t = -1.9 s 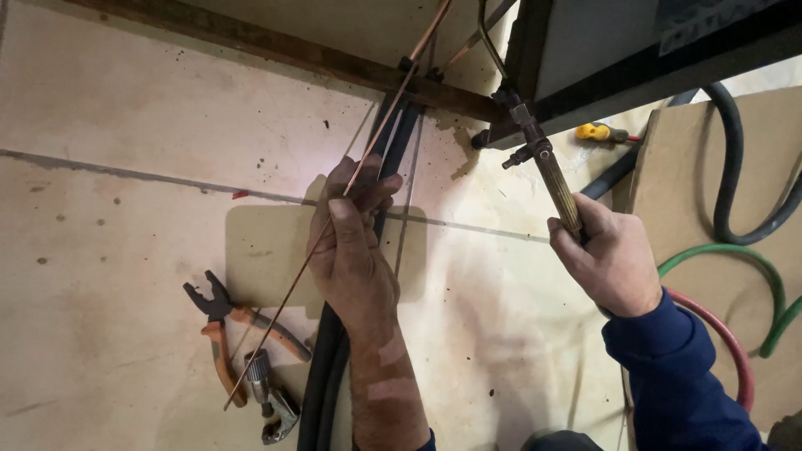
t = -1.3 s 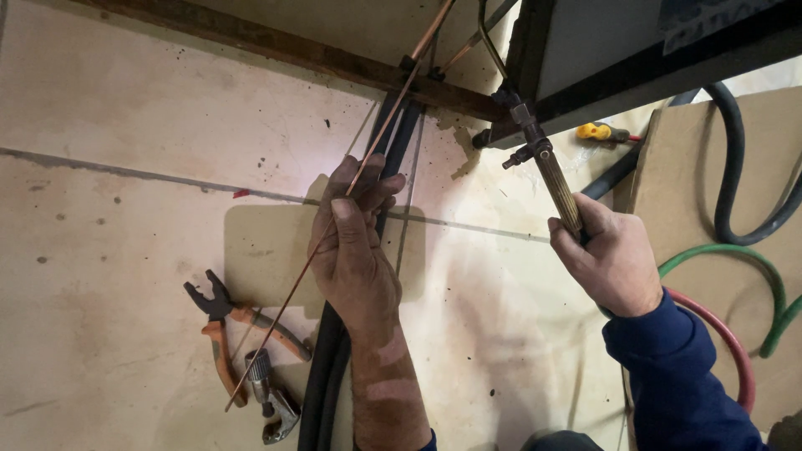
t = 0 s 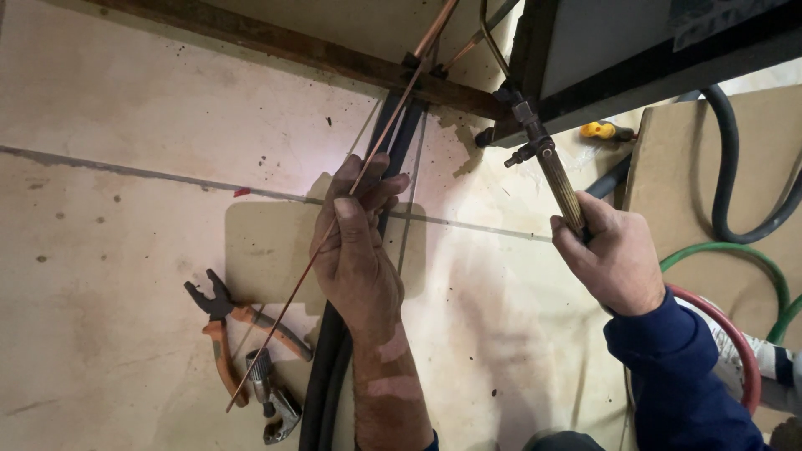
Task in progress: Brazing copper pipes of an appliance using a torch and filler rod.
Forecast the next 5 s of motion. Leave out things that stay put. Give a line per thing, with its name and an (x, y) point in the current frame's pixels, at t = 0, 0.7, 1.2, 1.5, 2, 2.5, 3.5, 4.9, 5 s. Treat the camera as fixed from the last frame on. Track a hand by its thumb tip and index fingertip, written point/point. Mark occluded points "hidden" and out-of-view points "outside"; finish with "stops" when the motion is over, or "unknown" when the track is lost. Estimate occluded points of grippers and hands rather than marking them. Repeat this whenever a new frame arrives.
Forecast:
brass brazing torch: (541, 143) (540, 144) (542, 144) (542, 145) (543, 146) (540, 146) (539, 147) (537, 151) (531, 171)
thin copper filler rod: (341, 205) (341, 206) (340, 206) (337, 209) (336, 212) (335, 214) (333, 216) (333, 220) (329, 221)
left hand: (347, 202)/(354, 159) (345, 204)/(355, 162) (344, 203)/(354, 162) (337, 204)/(349, 165) (334, 207)/(346, 164) (333, 208)/(347, 167) (336, 208)/(345, 167) (335, 212)/(344, 168) (330, 214)/(342, 170)
right hand: (559, 227)/(565, 220) (557, 228)/(560, 213) (557, 228)/(559, 216) (557, 228)/(561, 217) (557, 228)/(561, 221) (558, 228)/(560, 216) (554, 227)/(559, 217) (552, 235)/(557, 228) (547, 250)/(551, 245)

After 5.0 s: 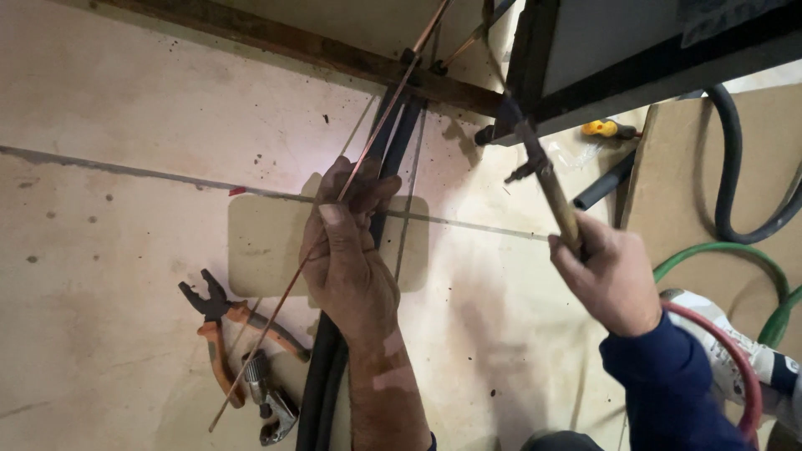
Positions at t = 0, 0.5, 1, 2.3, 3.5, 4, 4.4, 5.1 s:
brass brazing torch: (540, 163) (502, 210) (504, 209) (487, 217) stops
thin copper filler rod: (331, 215) (321, 250) (359, 249) (382, 225) stops
left hand: (332, 208)/(344, 164) (293, 236)/(313, 215) (315, 280)/(329, 246) (326, 274)/(337, 244) (330, 277)/(342, 248) stops
right hand: (555, 244)/(559, 239) (522, 285)/(539, 286) (521, 285)/(539, 285) (504, 289)/(515, 266) (505, 288)/(515, 271) (503, 289)/(514, 279) stops

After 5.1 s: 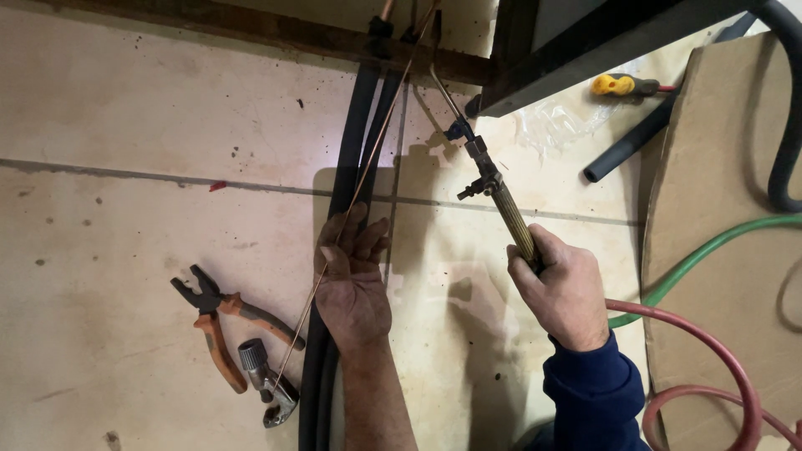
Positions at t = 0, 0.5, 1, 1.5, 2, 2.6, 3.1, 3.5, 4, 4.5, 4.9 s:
brass brazing torch: (490, 180) (498, 194) (546, 312) (575, 405) (490, 437) (490, 445) outside outside outside outside outside
thin copper filler rod: (353, 200) (325, 192) outside outside outside outside stops
left hand: (325, 248)/(338, 216) (271, 264)/(293, 232) (254, 305)/(297, 289) outside (244, 446)/(243, 446) (182, 418)/(163, 424) outside/(321, 450) outside outside outside outside
right hand: (507, 254)/(519, 246) (521, 274)/(535, 268) (595, 408)/(594, 395) outside outside outside outside outside outside outside outside

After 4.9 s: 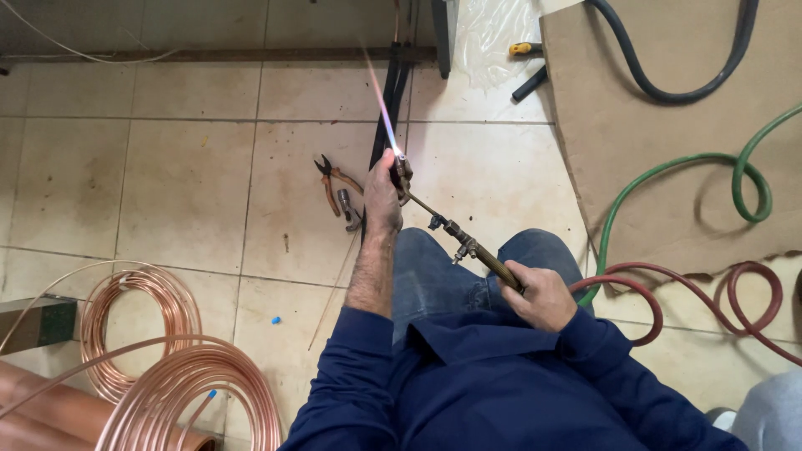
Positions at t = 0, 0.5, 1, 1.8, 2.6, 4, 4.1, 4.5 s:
purple lighter: (397, 175) (395, 236) (441, 274) (443, 274) (443, 275) (327, 272) (323, 287) (327, 314)
left hand: (386, 150)/(405, 171) (410, 226)/(409, 236) (460, 260)/(451, 260) (457, 259)/(450, 260) (459, 260)/(450, 259) (340, 265)/(333, 268) (336, 279)/(330, 288) (334, 316)/(332, 320)

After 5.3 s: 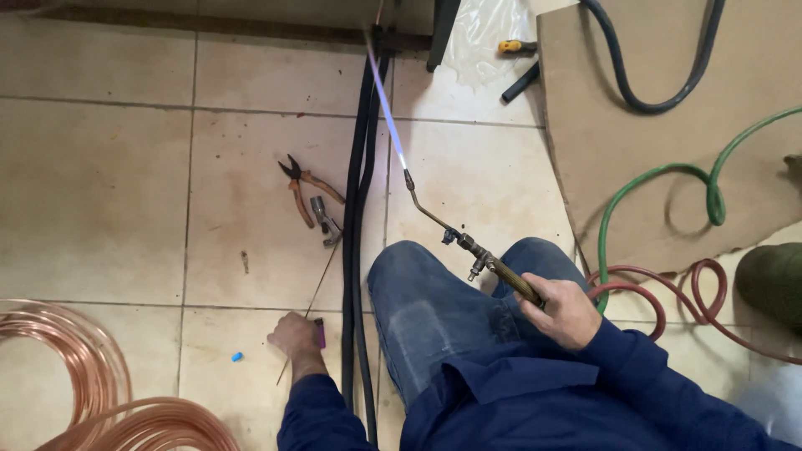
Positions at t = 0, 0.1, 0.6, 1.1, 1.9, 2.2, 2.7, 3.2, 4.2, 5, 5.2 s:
brass brazing torch: (482, 257) (483, 259) (489, 258) (498, 244) (501, 251) (499, 253) (498, 253) (493, 257) (472, 260) (487, 262) (488, 262)
thin copper filler rod: (309, 307) (309, 307) (254, 325) (690, 357) (683, 357) (669, 355) (645, 347) (301, 311) (304, 294) stops
purple lighter: (321, 333) (321, 333) (321, 333) (321, 333) (321, 333) (321, 333) (321, 333) (322, 331) (326, 327) (413, 187) (416, 186)
left hand: (298, 324)/(302, 327) (300, 323)/(305, 327) (250, 342)/(248, 337) (530, 276)/(528, 260) (541, 275)/(537, 269) (540, 277)/(536, 272) (534, 278)/(533, 273) (308, 302)/(299, 297) (331, 327)/(324, 332) (398, 165)/(424, 190) (402, 165)/(425, 188)
right hand: (515, 303)/(515, 281) (513, 304)/(514, 281) (530, 306)/(527, 301) (528, 302)/(534, 290) (531, 309)/(538, 301) (531, 311)/(533, 290) (529, 310)/(534, 294) (526, 309)/(531, 298) (505, 306)/(505, 276) (515, 307)/(517, 285) (516, 307)/(517, 285)

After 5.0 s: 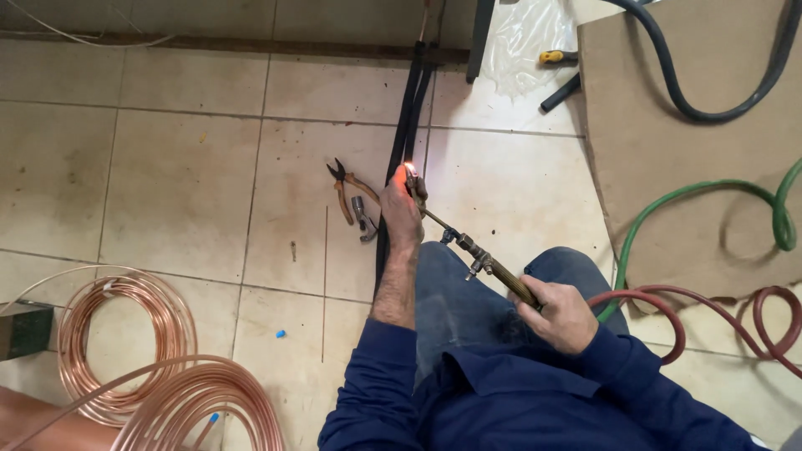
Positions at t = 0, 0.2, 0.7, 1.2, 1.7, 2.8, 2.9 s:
purple lighter: (411, 183) (413, 182) (413, 189) (410, 186) (459, 284) (473, 297) (473, 297)
left hand: (399, 163)/(423, 186) (401, 163)/(423, 184) (397, 171)/(421, 193) (397, 165)/(417, 184) (480, 278)/(461, 259) (478, 275)/(474, 276) (480, 276)/(474, 276)

